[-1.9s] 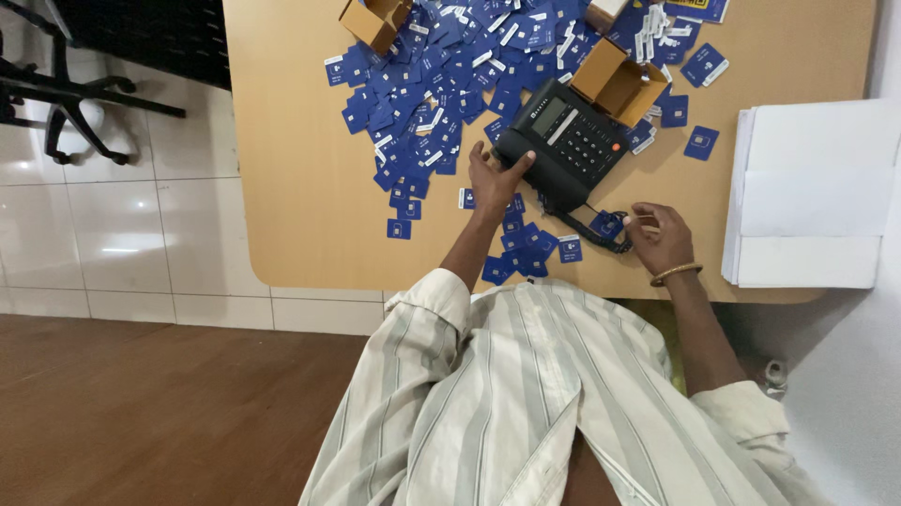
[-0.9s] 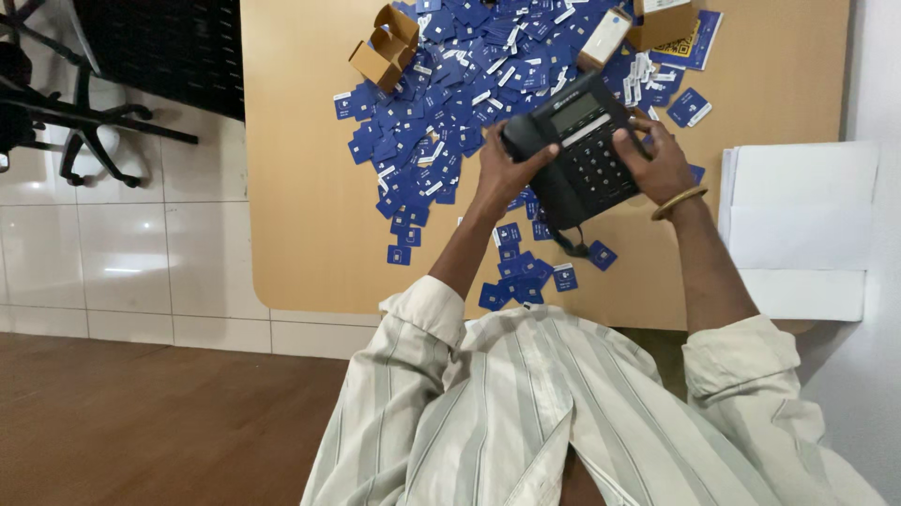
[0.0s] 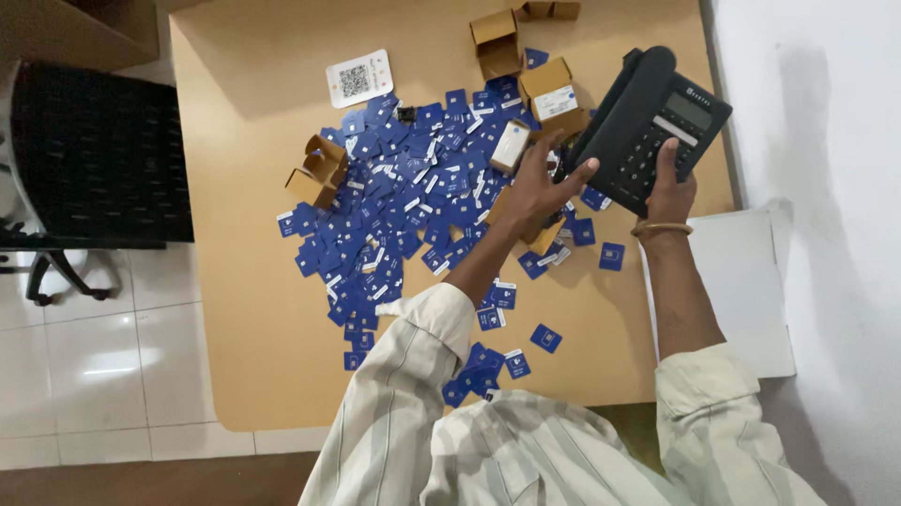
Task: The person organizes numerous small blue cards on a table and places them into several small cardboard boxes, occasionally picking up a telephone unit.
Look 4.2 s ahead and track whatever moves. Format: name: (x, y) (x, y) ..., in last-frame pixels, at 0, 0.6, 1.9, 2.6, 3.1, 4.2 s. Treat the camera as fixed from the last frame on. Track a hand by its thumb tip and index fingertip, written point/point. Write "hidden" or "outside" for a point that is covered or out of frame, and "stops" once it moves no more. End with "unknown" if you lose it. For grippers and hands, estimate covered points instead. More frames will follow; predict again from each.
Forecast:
black desk telephone: (650, 134) (687, 39) (679, 2) stops
open cardboard box: (532, 225) (532, 225) (532, 225) (532, 225) (532, 225) (446, 257)
blue and yellow QR card: (592, 156) (592, 156) (592, 156) (592, 156) (576, 151) (543, 186)
pile of small blue cards: (408, 197) (408, 197) (408, 197) (408, 197) (430, 191) (432, 190)
left hand: (595, 165)/(560, 134) (574, 152)/(566, 144) (621, 78)/(626, 21) (620, 78)/(613, 47) (439, 166)/(401, 145) (437, 311)/(412, 268)
right hand: (673, 142)/(657, 142) (708, 22)/(697, 43) (690, 8)/(658, 43) (683, 48)/(683, 44) (597, 124)/(604, 99) (454, 264)/(469, 237)

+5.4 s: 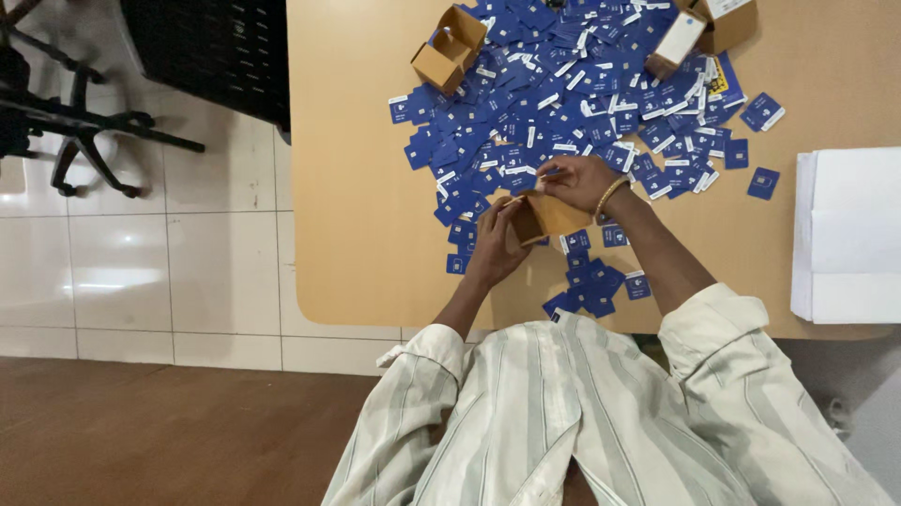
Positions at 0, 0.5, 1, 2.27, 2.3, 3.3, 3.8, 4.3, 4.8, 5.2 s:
open cardboard box: (545, 216) (555, 203) (581, 188) (499, 238) stops
cardboard box with barcode label: (724, 17) (724, 17) (724, 17) (724, 17) (724, 17) (724, 17) (724, 17) (724, 17) outside outside
blue and yellow QR card: (721, 79) (721, 79) (721, 79) (742, 42) (741, 41) hidden hidden hidden hidden hidden
pile of small blue cards: (549, 98) (549, 98) (549, 98) (603, 73) (602, 71) (538, 82) (533, 85) (577, 72) (444, 133) (444, 133)
left hand: (533, 250)/(521, 203) (545, 235)/(516, 193) (541, 234)/(526, 202) (607, 61)/(600, 8) (612, 54)/outside (518, 96)/(530, 28) (517, 96)/(523, 27) outside outside outside
right hand: (539, 188)/(537, 175) (565, 191)/(568, 183) (605, 187)/(607, 177) (679, 71)/(746, 68) (676, 67)/(744, 63) (536, 84)/(570, 50) (530, 88)/(564, 54) (718, 6)/outside outside outside

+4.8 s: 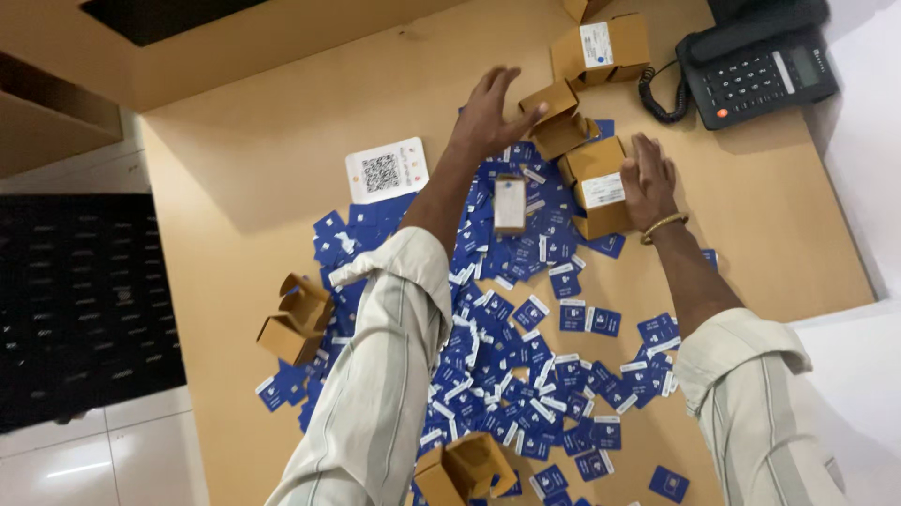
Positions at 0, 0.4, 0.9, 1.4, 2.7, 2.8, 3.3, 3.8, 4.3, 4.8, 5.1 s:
cardboard box with barcode label: (598, 188) (609, 173) (594, 180) (596, 205) (455, 445) (452, 451) (409, 463) stops
open cardboard box: (556, 119) (556, 119) (556, 119) (538, 154) (454, 348) (449, 354) (405, 370) (389, 376) stops
cardboard box with white label: (601, 52) (601, 52) (614, 45) (586, 85) (475, 292) (470, 297) (425, 309) (401, 311) stops
cardboard box with labelled flap: (584, 7) outside outside (596, 15) (462, 272) (456, 276) (414, 277) (391, 275) stops
white QR code card: (387, 170) (387, 170) (387, 170) (387, 170) (387, 170) (387, 170) (387, 170) (366, 197) (403, 186) (460, 257) (530, 305)
left hand: (543, 110)/(514, 70) (622, 21)/outside (625, 28)/outside (593, 67)/(571, 24) (453, 316)/(441, 277) (444, 319)/(431, 284) (397, 324)/(385, 288) (302, 235)/(300, 228) (354, 213)/(353, 206) (412, 270)/(417, 250) (496, 308)/(498, 294)
right hand: (624, 161)/(637, 135) (646, 99)/(653, 66) (638, 77)/(664, 35) (616, 100)/(612, 78) (455, 358)/(473, 323) (448, 361)/(465, 326) (408, 368)/(429, 331) (418, 214)/(419, 201) (397, 204)/(393, 193) (466, 297)/(475, 273) (542, 346)/(558, 329)

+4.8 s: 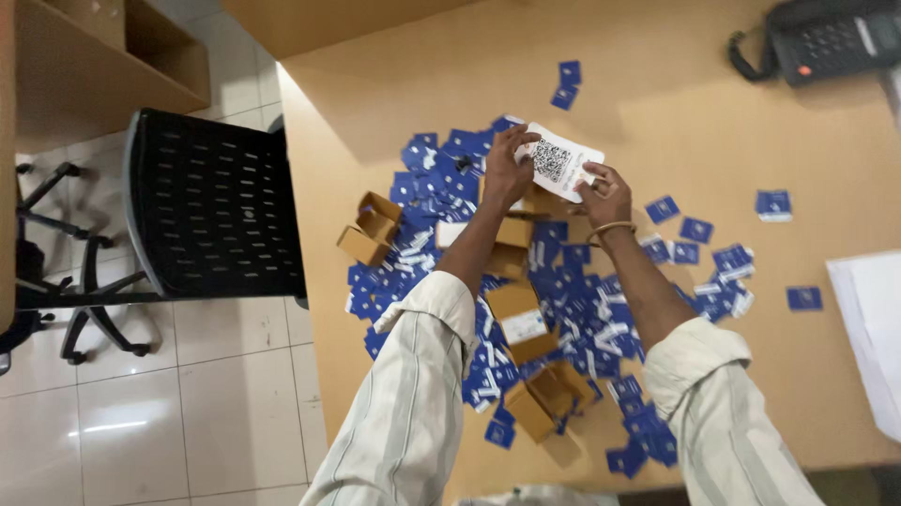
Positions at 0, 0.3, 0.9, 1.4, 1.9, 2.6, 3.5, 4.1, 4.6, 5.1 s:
white QR code card: (559, 162) (623, 210) (813, 270) outside outside stops
pile of small blue cards: (486, 295) (486, 295) (486, 295) (486, 295) (486, 295) (472, 318) (439, 284) (424, 280) (424, 280) (507, 277)
left hand: (526, 155)/(536, 133) (607, 193)/(610, 180) (784, 261)/(798, 250) (876, 311)/outside (781, 276)/(816, 239) (674, 293)/(702, 267) (544, 256)/(569, 240) (548, 237)/(554, 227) (582, 168)/(599, 85) (533, 98)/(535, 94)
right hand: (579, 180)/(588, 161) (646, 237)/(661, 225) (847, 314)/(855, 313) outside (839, 334)/(874, 319) (668, 328)/(706, 304) (531, 291)/(556, 259) (577, 257)/(597, 239) (703, 213)/(758, 188) (577, 199)/(594, 165)

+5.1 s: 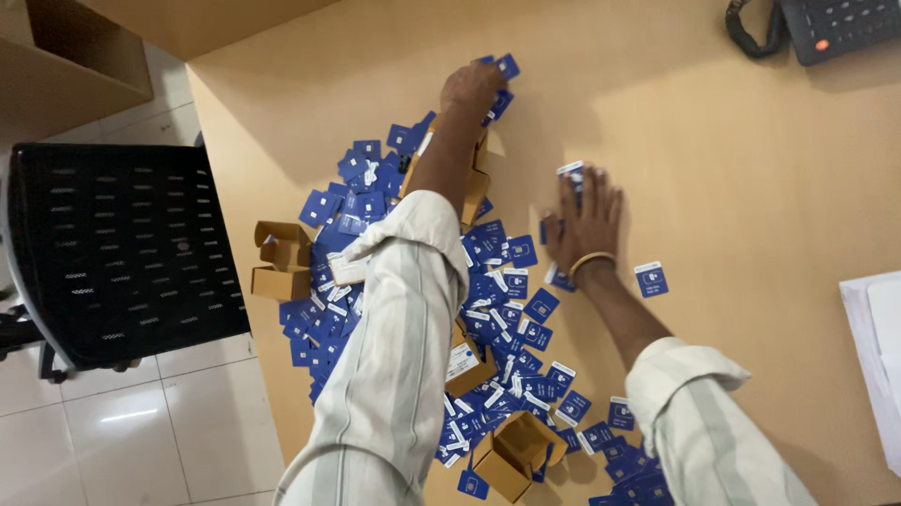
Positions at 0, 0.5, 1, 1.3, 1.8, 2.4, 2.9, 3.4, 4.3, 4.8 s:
open cardboard box: (518, 454) (518, 454) (518, 454) (518, 454) (518, 454) (508, 457) (449, 422) (460, 401) stops
pile of small blue cards: (479, 295) (464, 300) (491, 305) (476, 298) (440, 326) (418, 321) (416, 309) (409, 319) (410, 343) (403, 343)
left hand: (499, 87)/(502, 81) (416, 105)/(416, 101) (525, 124)/(541, 90) (479, 99)/(456, 109) (537, 246)/(538, 213) outside/(480, 453) (465, 450)/(419, 399) (453, 461)/(414, 407) (335, 415)/(290, 383) (387, 470)/(324, 414)
right hand: (549, 214)/(568, 174) (474, 249)/(484, 209) (600, 296)/(649, 277) (510, 312)/(547, 286) (671, 439)/(713, 430) (557, 408)/(582, 385) (502, 366)/(528, 344) (595, 456)/(640, 453) (457, 468)/(517, 452) (411, 471)/(471, 444)

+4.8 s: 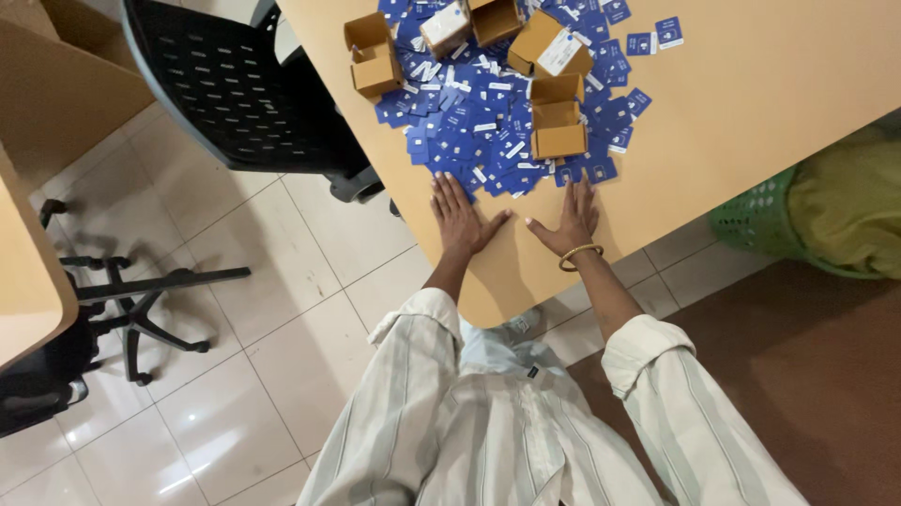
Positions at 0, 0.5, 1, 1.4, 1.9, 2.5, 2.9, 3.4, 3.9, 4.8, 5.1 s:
open cardboard box: (558, 117) (558, 117) (558, 117) (558, 117) (558, 117) (559, 85) (546, 90) (536, 87) (535, 88) (534, 87) (532, 97)
pile of small blue cards: (493, 105) (494, 99) (487, 79) (485, 71) (488, 75) (484, 61) (474, 61) (476, 58) (481, 52) stops
left hand: (510, 211)/(443, 176) (505, 205)/(452, 171) (473, 193)/(420, 135) (469, 175)/(440, 94) (462, 179)/(445, 93) (465, 162)/(445, 93) (464, 146)/(464, 103) (461, 130)/(465, 112) (461, 137)/(470, 107) (473, 111)/(475, 104) (497, 103)/(500, 102)
right hand: (528, 224)/(575, 177) (507, 214)/(562, 195) (483, 209)/(553, 199) (468, 188)/(534, 166) (462, 186)/(527, 167) (492, 116)/(523, 94) (513, 119)/(535, 90) (506, 123)/(521, 90) (505, 127)/(520, 93) (504, 125)/(518, 91) (493, 129)/(521, 95)

